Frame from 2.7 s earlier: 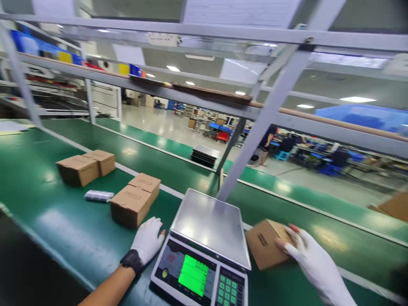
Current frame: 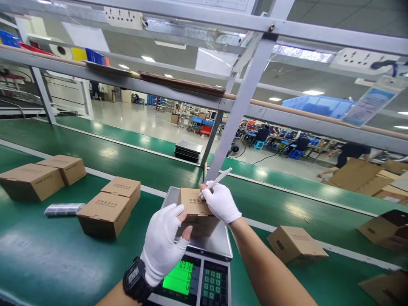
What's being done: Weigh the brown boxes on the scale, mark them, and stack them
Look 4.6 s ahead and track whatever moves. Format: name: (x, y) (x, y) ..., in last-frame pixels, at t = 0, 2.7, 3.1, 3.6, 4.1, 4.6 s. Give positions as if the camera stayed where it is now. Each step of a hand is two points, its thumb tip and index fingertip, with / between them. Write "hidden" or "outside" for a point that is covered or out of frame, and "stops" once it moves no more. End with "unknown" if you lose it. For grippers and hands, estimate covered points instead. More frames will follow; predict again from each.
white marker pen: (217, 180) hidden (220, 229) hidden hidden hidden
plastic-wrapped roll: (64, 209) (64, 209) (64, 209) (76, 204) outside hidden
small brown box: (122, 190) (122, 190) (122, 190) (122, 190) (126, 179) (123, 178)
small brown box: (104, 215) (104, 215) (104, 215) (104, 215) (119, 197) (112, 198)
small brown box: (198, 212) (77, 238) (85, 234) (94, 233) (115, 226) (113, 228)
left hand: (185, 225)/(184, 213) (31, 227)/(32, 218) (63, 235)/(56, 229) (64, 211)/(79, 194) outside (12, 197)/outside
right hand: (202, 185)/(202, 194) (251, 257)/(251, 253) (221, 228)/(225, 221) (132, 199)/(141, 194) (122, 187)/(131, 178) (121, 189)/(128, 181)

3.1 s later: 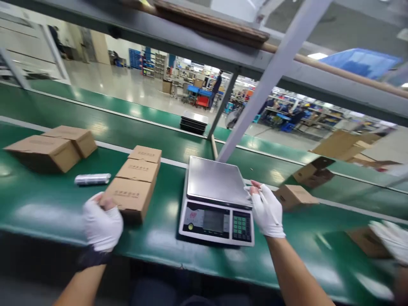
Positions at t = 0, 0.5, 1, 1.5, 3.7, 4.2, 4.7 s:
plastic-wrapped roll: (92, 179) (104, 176) (4, 173) hidden hidden hidden hidden
small brown box: (145, 157) (145, 157) (146, 151) (146, 150) hidden hidden (108, 143)
small brown box: (138, 173) (138, 173) (145, 168) (140, 168) hidden hidden (102, 154)
small brown box: (127, 199) (136, 197) (146, 192) (146, 194) hidden hidden hidden
small brown box: (370, 241) hidden hidden hidden (310, 196) (283, 204) (304, 227)
left hand: (112, 200)/(101, 196) (95, 182)/(104, 167) (8, 180)/(4, 182) (46, 170)/(27, 166) unknown
right hand: (252, 188)/(251, 183) (168, 167)/(171, 164) (146, 158)/(149, 150) (146, 161)/(148, 153) (283, 194)/(298, 190) (286, 197)/(291, 194) (308, 220)/(316, 210)

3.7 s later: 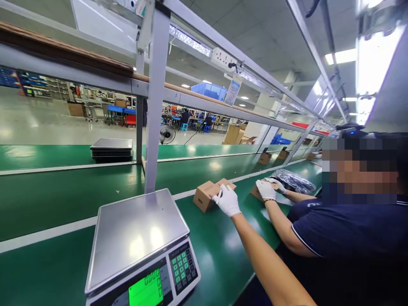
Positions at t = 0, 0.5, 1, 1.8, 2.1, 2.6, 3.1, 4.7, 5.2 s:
white marker pen: hidden hidden hidden (219, 207) (214, 195) (182, 177) (152, 174) hidden hidden
small brown box: (226, 187) (215, 201) (229, 221) (141, 216) (141, 216) (141, 216) (141, 218) outside hidden
right hand: (212, 193)/(220, 184) (215, 193)/(217, 188) (228, 212)/(231, 198) (205, 208)/(202, 217) (196, 202)/(200, 213) (156, 189)/(162, 197) (137, 187)/(144, 196) unknown

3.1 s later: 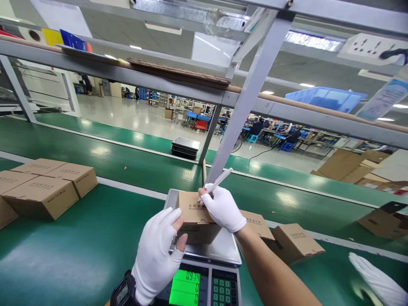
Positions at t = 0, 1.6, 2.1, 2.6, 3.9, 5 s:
white marker pen: (216, 183) hidden hidden hidden (277, 222) (214, 178)
small brown box: (196, 218) (113, 221) (17, 225) (11, 227) stops
small brown box: (296, 243) hidden hidden (274, 229) (191, 215) (194, 215)
left hand: (181, 234)/(181, 217) (121, 231)/(90, 219) (25, 234)/outside (126, 232)/(122, 223) (160, 217)/(154, 204) (192, 211)/(174, 188)

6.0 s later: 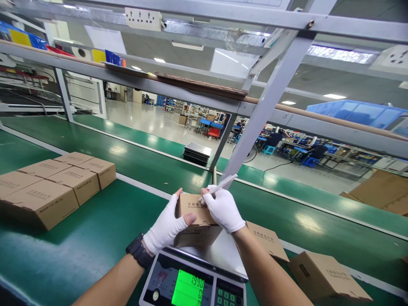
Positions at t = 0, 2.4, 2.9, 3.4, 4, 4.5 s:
white marker pen: (220, 186) hidden hidden hidden (278, 295) (317, 245)
small brown box: (267, 244) (269, 230) (215, 225) (215, 225) (215, 225) (200, 221)
small brown box: (198, 219) hidden hidden (120, 181) stops
small brown box: (326, 279) (326, 279) (326, 279) (279, 265) (267, 276) (277, 239)
right hand: (203, 189)/(204, 199) (279, 233)/(292, 230) (287, 241)/(290, 233) (288, 254)/(299, 251) (261, 285)/(279, 265) (288, 240)/(299, 228)

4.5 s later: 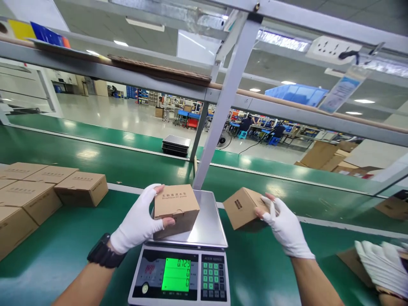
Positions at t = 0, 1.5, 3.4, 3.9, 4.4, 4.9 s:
white marker pen: (273, 206) (194, 173) (277, 240) (279, 256) (202, 178) (194, 176)
small brown box: (176, 209) (169, 209) (53, 208) stops
small brown box: (245, 208) (200, 190) (200, 190) (193, 202) (170, 215) (164, 212)
left hand: (173, 218)/(163, 188) (165, 213)/(156, 189) (145, 195)/(140, 183) (190, 211)/(179, 180) (163, 215)/(154, 190) (164, 215)/(155, 190)
right hand: (253, 207)/(261, 196) (178, 182)/(180, 192) (257, 228)/(254, 226) (242, 225)/(241, 216) (180, 187)/(184, 196) (178, 185)/(181, 195)

